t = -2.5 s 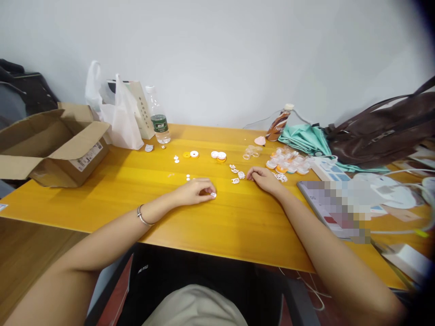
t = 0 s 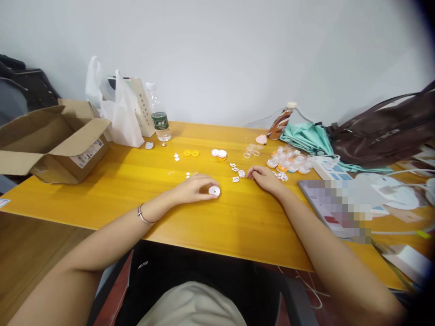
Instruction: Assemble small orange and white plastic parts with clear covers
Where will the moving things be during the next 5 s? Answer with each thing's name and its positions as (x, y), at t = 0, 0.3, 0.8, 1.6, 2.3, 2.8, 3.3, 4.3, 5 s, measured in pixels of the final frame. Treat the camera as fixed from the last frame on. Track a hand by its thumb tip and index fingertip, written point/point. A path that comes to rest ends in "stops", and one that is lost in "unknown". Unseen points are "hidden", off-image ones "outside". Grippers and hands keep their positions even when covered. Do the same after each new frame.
white disc with center hole: (214, 191) (197, 158) stops
orange round housing: (188, 152) (188, 152) (189, 153) (213, 193) stops
left hand: (216, 197)/(219, 188) (200, 161)/(199, 158) (189, 154)/(190, 152) (214, 196)/(216, 184) (175, 171)/(174, 170) (176, 169)/(175, 171) (212, 193)/(212, 195) (211, 190)/(213, 191) (203, 201)/(213, 195)
right hand: (254, 174)/(248, 178) (254, 174)/(248, 177) (254, 174)/(248, 178) (257, 171)/(252, 174) (217, 202)/(216, 188) (214, 201)/(212, 193) (213, 202)/(211, 195) (214, 202)/(210, 194) (216, 200)/(213, 193)

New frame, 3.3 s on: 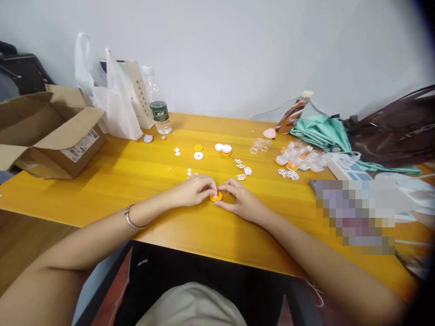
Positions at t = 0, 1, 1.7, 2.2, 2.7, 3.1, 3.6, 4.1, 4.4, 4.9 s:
left hand: (215, 192)/(215, 194) (214, 190)/(217, 190) (205, 201)/(216, 195) (205, 202)/(216, 196) (205, 202)/(216, 197) (205, 203)/(216, 197) (205, 204)/(215, 199) (204, 204)/(215, 198) (204, 204)/(216, 199) (197, 188)/(204, 184)

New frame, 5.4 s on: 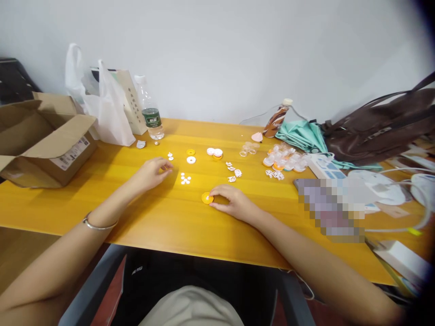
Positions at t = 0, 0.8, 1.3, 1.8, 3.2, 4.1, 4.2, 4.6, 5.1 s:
tiny white gear: (182, 175) (183, 175) (183, 172) (205, 199) stops
tiny white gear: hidden hidden hidden hidden (191, 178) (219, 184) (222, 187) (216, 189) (212, 201)
left hand: (171, 171)/(172, 170) (184, 173)/(183, 175) (181, 172)/(181, 174) (203, 200)/(204, 200) (191, 178)/(190, 178) (216, 186)/(219, 186) (220, 188)/(222, 188) (213, 195)/(213, 188) (210, 207)/(210, 199)
right hand: (212, 204)/(210, 198) (209, 205)/(206, 196) (209, 205)/(206, 196) (209, 207)/(208, 198) (210, 202)/(211, 192) (217, 190)/(215, 186) (219, 189)/(217, 186) (220, 190)/(217, 190) (216, 204)/(211, 206)

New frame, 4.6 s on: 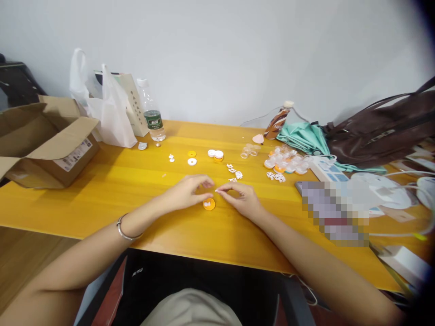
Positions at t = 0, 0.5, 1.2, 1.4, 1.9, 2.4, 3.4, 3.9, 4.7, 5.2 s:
orange round housing: (209, 204) (209, 203) (208, 203) (208, 203) (209, 202) (211, 194) (212, 191) (212, 190) (216, 186) (213, 190)
tiny white gear: (206, 204) (205, 203) (205, 201) (206, 202) (207, 199) (211, 190) (212, 187) (212, 187) (216, 183) (213, 186)
tiny white gear: (216, 191) (212, 203) (210, 206) (210, 206) (211, 205) (212, 197) (213, 194) (213, 194) (215, 190) (212, 193)
white round cover: (219, 154) (219, 154) (219, 154) (219, 154) (219, 154) (219, 154) (219, 154) (219, 154) (220, 155) (200, 166)
left hand: (213, 197)/(214, 190) (210, 209)/(210, 201) (208, 208)/(213, 202) (207, 207)/(214, 202) (205, 204)/(217, 199) (210, 191)/(212, 186) (212, 185)/(212, 185) (215, 193)/(213, 185) (222, 157)/(226, 153) (195, 165)/(205, 159)
right hand: (220, 192)/(218, 192) (216, 206)/(212, 208) (215, 208)/(210, 210) (214, 208)/(209, 210) (213, 201)/(218, 192) (213, 197)/(221, 187) (213, 197)/(216, 185) (213, 198)/(216, 187) (217, 193)/(219, 181) (214, 198)/(217, 186)

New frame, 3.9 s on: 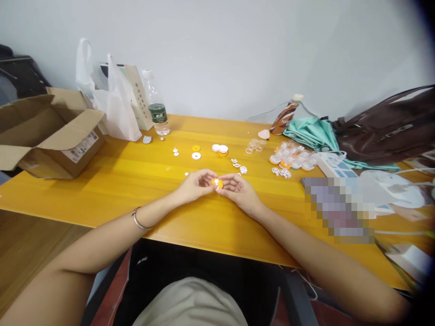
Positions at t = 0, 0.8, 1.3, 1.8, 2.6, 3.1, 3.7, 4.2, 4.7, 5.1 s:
orange round housing: (217, 184) (220, 180) (218, 182) (219, 183) (218, 186) (216, 189) (208, 195) (208, 194) hidden hidden
white round cover: (224, 149) (225, 149) (205, 159) (210, 175) (215, 184) (214, 188) (208, 193) stops
white perforated oval plate: hidden hidden hidden hidden hidden hidden hidden hidden (255, 163) (217, 179)
left hand: (219, 187)/(218, 179) (227, 152)/(231, 148) (201, 157)/(210, 152) (207, 179)/(214, 169) (213, 191)/(220, 181) (213, 193)/(220, 185) (208, 199)/(216, 192) (208, 199)/(215, 191) (214, 195)/(216, 180) (215, 188)/(215, 183)
right hand: (218, 191)/(221, 180) (221, 186)/(224, 175) (218, 191)/(222, 179) (219, 190)/(224, 181) (217, 193)/(221, 184) (216, 195)/(221, 186) (218, 195)/(222, 185) (272, 169)/(271, 164) (256, 165)/(254, 158) (217, 181)/(221, 180)

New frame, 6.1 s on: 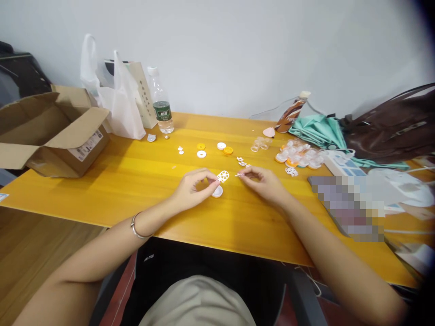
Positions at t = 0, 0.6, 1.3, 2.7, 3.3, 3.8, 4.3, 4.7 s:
white perforated oval plate: (223, 176) (224, 187) (225, 188) (224, 187) (220, 175) stops
white slotted plastic piece: (239, 175) (231, 186) (228, 187) (225, 187) (220, 175) stops
left hand: (217, 183)/(218, 184) (221, 191)/(221, 190) (221, 192)/(222, 191) (222, 187)/(222, 193) (218, 180)/(215, 183) stops
right hand: (240, 177)/(239, 177) (233, 190)/(228, 182) (227, 193)/(225, 187) (227, 190)/(229, 192) (258, 158)/(255, 155) (247, 166)/(248, 165) (251, 161)/(254, 161) (245, 164)/(249, 162)

